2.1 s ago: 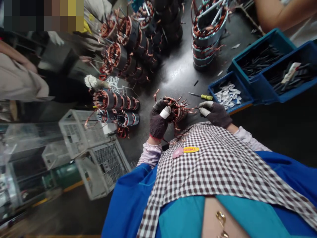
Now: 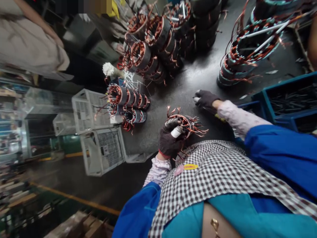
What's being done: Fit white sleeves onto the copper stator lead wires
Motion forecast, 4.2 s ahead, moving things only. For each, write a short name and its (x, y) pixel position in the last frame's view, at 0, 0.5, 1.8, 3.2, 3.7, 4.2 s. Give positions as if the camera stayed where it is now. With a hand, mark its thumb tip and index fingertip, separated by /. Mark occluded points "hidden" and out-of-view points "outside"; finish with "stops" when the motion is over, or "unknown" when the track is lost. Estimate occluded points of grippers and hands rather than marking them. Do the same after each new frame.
left hand: (183, 125)/(179, 123) (186, 126)/(182, 122) (181, 125)/(174, 119) (180, 125)/(175, 121) (182, 123)/(176, 120) (179, 124)/(173, 120)
right hand: (196, 100)/(195, 100) (198, 120)/(195, 120) (202, 116)/(200, 117) unknown

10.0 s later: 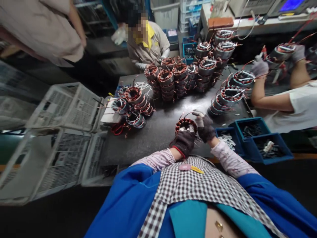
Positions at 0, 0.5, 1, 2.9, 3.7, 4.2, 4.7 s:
copper-wound stator: (186, 128) (182, 123) hidden (155, 131) stops
left hand: (193, 136)/(191, 127) (192, 136)/(188, 133) unknown
right hand: (192, 115)/(189, 114) (183, 120)/(183, 116) (214, 131)/(212, 129) (186, 126)/(185, 126) (196, 134)/(190, 132) (199, 120)/(194, 120) (192, 116)/(190, 117)

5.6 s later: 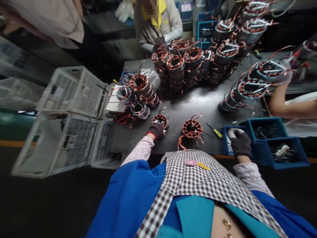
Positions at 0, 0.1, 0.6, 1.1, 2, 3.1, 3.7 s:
left hand: (163, 131)/(162, 124) (163, 128)/(163, 121) (191, 137)/(192, 130) (194, 139)/(192, 132) (197, 139)/(194, 136) (191, 135)/(188, 133) (195, 125)/(188, 130)
right hand: (227, 132)/(226, 131) (213, 127)/(212, 125) (191, 126)/(192, 124) (191, 122)/(192, 126) (197, 121)/(194, 125) (194, 125)/(192, 123) (195, 126)/(192, 126)

